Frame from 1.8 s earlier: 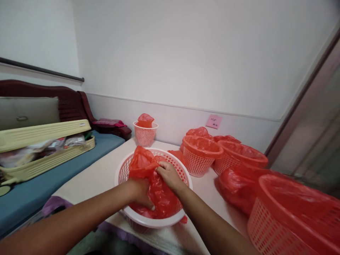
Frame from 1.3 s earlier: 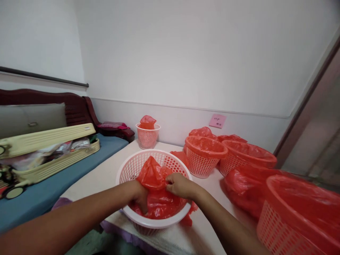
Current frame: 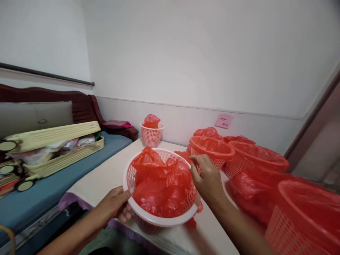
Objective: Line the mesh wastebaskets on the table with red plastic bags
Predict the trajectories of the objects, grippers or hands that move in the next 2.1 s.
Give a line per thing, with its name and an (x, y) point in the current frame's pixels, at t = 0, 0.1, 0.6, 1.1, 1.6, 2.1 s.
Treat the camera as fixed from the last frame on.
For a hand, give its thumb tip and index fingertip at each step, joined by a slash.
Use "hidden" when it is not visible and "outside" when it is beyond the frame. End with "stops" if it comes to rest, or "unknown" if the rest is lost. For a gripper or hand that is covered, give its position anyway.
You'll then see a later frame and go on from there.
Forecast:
right hand: (191, 162)/(187, 158) (177, 168)/(175, 154) (155, 207)/(161, 212) (172, 185)/(168, 182) (163, 179)/(159, 176) (171, 202)/(174, 208)

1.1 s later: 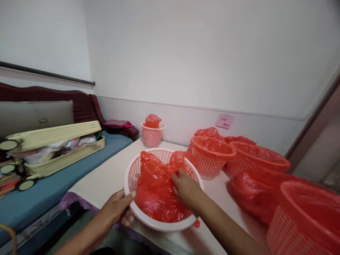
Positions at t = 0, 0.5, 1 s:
right hand: (174, 185)/(170, 183) (166, 180)/(161, 176) (174, 203)/(177, 209)

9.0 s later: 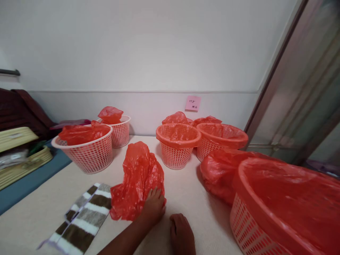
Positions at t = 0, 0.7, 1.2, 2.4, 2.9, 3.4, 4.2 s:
crumpled red plastic bag: (138, 181) (117, 168) stops
pale pink mesh wastebasket: (177, 147) (179, 146) (175, 148) hidden (149, 235) outside outside
red plastic liner bag: (178, 134) (179, 134) (175, 141) hidden (153, 219) (155, 228) (161, 227)
left hand: (165, 203)/(164, 197) (172, 152)/(173, 141) (166, 159)/(165, 161) unknown
right hand: (175, 224)/(170, 223) (169, 221)/(171, 213) (169, 221)/(171, 214) unknown

